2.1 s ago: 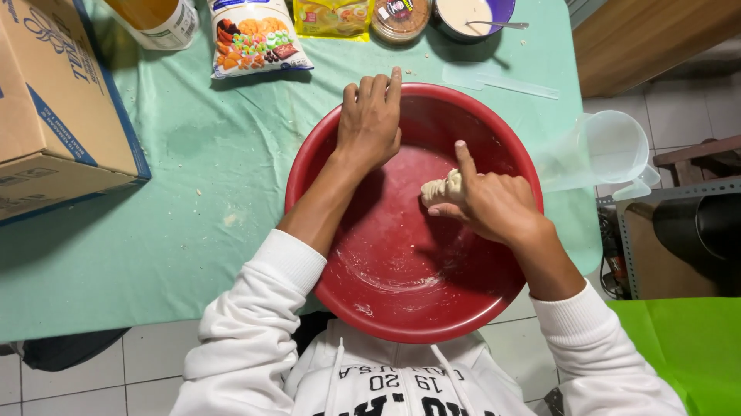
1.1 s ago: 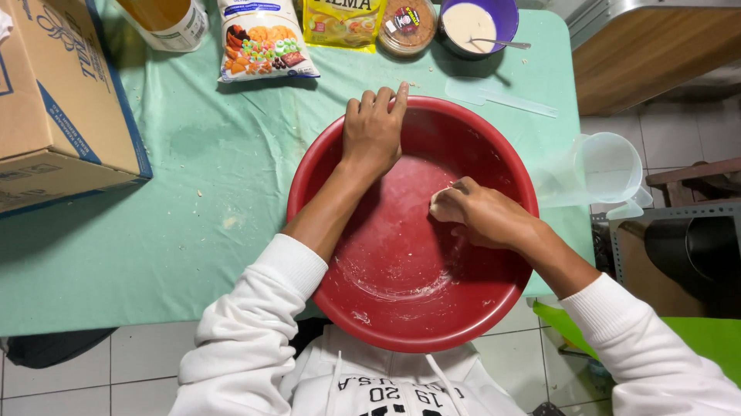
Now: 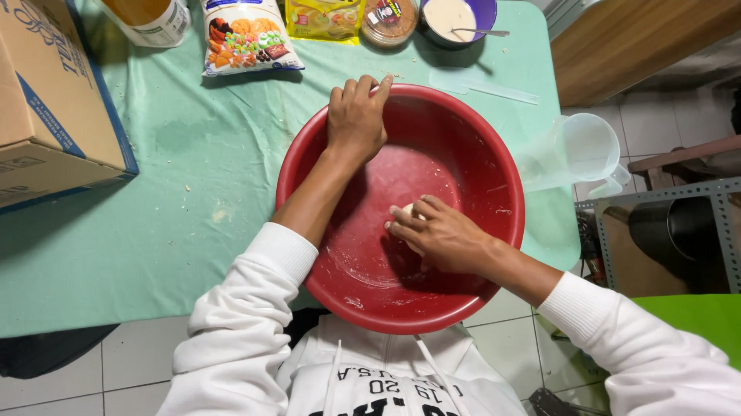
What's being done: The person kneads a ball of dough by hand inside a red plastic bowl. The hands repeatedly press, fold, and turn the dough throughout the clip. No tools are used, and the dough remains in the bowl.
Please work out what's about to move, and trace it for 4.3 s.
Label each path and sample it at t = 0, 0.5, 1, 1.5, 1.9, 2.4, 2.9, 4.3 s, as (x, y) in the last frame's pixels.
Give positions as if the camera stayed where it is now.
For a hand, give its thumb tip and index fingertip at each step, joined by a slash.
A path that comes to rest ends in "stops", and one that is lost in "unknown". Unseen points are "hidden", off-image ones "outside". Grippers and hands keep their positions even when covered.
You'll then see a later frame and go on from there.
ball of pale dough: (413, 223) (396, 235) (425, 207) (406, 217) (387, 190) (364, 215) (340, 243) (399, 178)
left hand: (367, 114)/(389, 82) (372, 111)/(386, 79) (373, 113)/(387, 80) (368, 114)/(387, 78) (366, 117)/(384, 80) (364, 118)/(386, 83) (362, 123)/(384, 81) (393, 196)/(396, 159)
right hand: (424, 267)/(392, 228) (371, 241)/(373, 225) (427, 194)/(429, 173) (374, 229)/(359, 215) (392, 151)/(409, 159) (353, 193)/(358, 169) (359, 258)/(341, 241) (404, 195)/(410, 157)

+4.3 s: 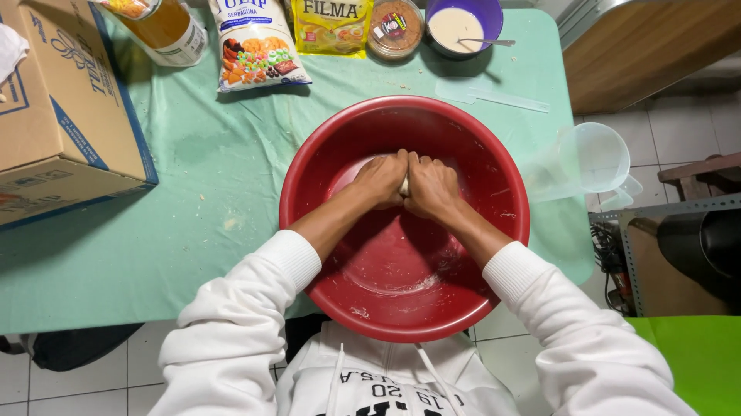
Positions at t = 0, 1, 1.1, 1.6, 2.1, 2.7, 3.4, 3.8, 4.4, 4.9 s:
ball of pale dough: (404, 186) (406, 187) (407, 184) (407, 171) (412, 177) (406, 169) (410, 171) (425, 144) (405, 146) (400, 182)
left hand: (399, 204)/(402, 167) (402, 194)/(402, 170) (399, 191)/(401, 169) (397, 192)/(402, 150) (402, 182)/(404, 166) (398, 190)/(400, 155) (395, 182)/(403, 164) (423, 194)/(402, 134) (405, 181)/(383, 144) (392, 188)/(399, 175)
right hand: (409, 203)/(415, 165) (399, 198)/(417, 176) (398, 192)/(418, 174) (415, 191)/(416, 156) (407, 189)/(421, 175) (410, 189)/(419, 158) (410, 178)/(423, 174) (433, 163)/(441, 148) (409, 185)/(421, 145) (415, 184)/(414, 166)

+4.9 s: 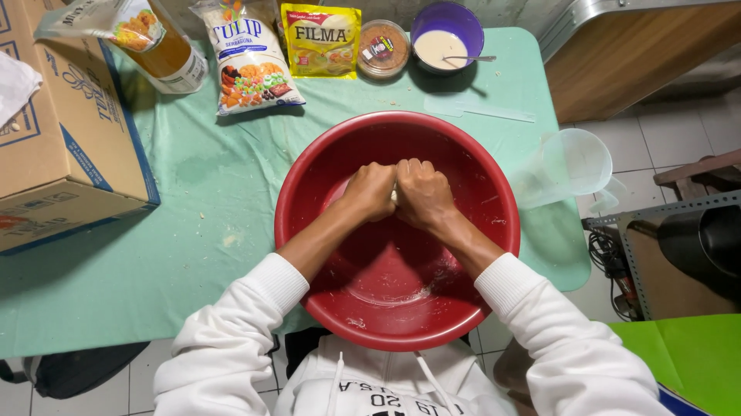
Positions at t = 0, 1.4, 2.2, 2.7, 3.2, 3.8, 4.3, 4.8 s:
ball of pale dough: (394, 194) (404, 187) (400, 198) (393, 186) (408, 198) (414, 173) (393, 168) (369, 201)
left hand: (386, 200)/(393, 188) (389, 203)/(395, 176) (389, 201)/(394, 177) (386, 209)/(385, 172) (389, 213)/(389, 185) (450, 219)/(432, 167) (374, 196)/(383, 157) (353, 138)/(359, 125)
right hand: (409, 196)/(407, 179) (401, 192)/(416, 190) (392, 200)/(410, 193) (398, 207)/(399, 172) (395, 203)/(408, 188) (421, 175)/(430, 146) (397, 194)/(394, 150) (372, 226)/(365, 178)

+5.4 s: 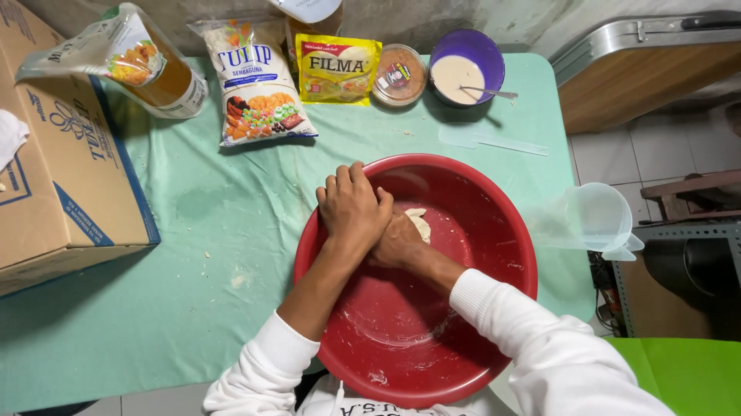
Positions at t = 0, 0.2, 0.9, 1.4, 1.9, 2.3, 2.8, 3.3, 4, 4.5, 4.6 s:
ball of pale dough: (412, 228) (412, 228) (398, 264) (390, 264) (400, 253) (409, 242) (402, 276) (368, 280) (429, 295) (430, 274) (426, 270)
left hand: (379, 194)/(359, 168) (382, 188)/(361, 170) (384, 184)/(363, 171) (382, 193)/(365, 173) (387, 185)/(367, 170) (387, 177)/(369, 170) stops
right hand: (360, 241)/(372, 233) (360, 239)/(375, 235) (404, 283)/(392, 244) (381, 270)/(385, 259) (358, 248)/(372, 247) (394, 209)/(399, 189) (407, 294)/(398, 266) (355, 273)/(369, 267) (427, 322)/(420, 284) (384, 294)/(387, 276) (377, 291)/(378, 269)

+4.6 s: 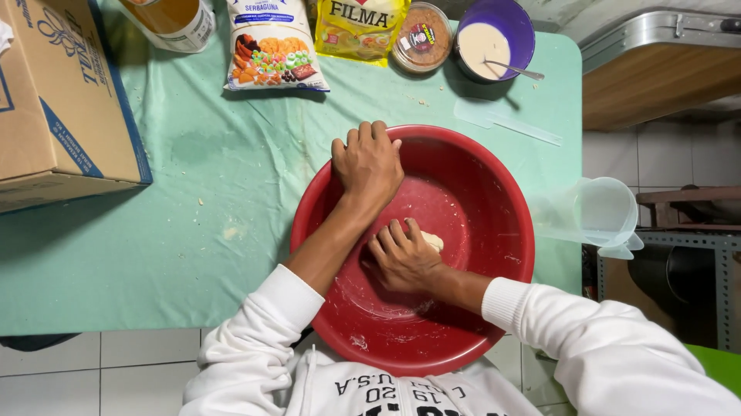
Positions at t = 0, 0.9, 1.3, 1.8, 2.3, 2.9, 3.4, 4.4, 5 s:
ball of pale dough: (425, 245) (431, 242) (421, 225) (423, 220) (424, 215) (404, 253) (378, 234) (397, 284) (389, 234)
right hand: (373, 260)/(376, 238) (415, 244)/(433, 218) (409, 237)/(424, 208) (376, 206)/(390, 201) (417, 210)/(427, 189) (402, 273)/(395, 245) (371, 248)/(374, 224) (388, 286)/(384, 274) (373, 222)/(383, 217)

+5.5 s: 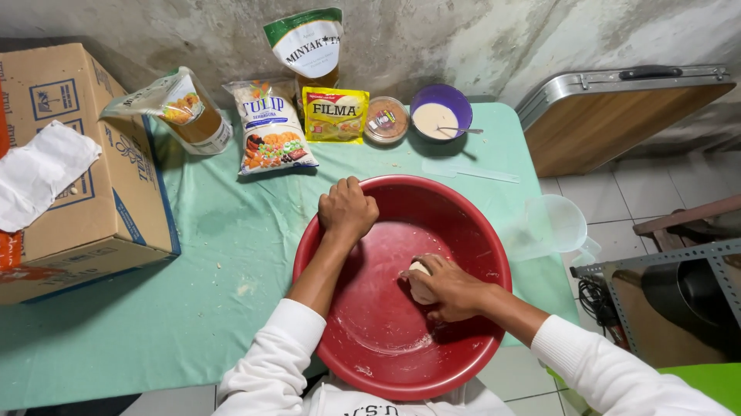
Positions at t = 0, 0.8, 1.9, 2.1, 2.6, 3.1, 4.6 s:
ball of pale dough: (421, 282) (387, 262) (397, 282) (387, 280) (420, 282) (394, 304) hidden
right hand: (434, 320)/(411, 280) (343, 271)/(354, 261) (362, 302)/(361, 292) (350, 289)/(353, 280) (399, 290)/(412, 260) (381, 309)/(376, 290) (366, 322)/(381, 306)

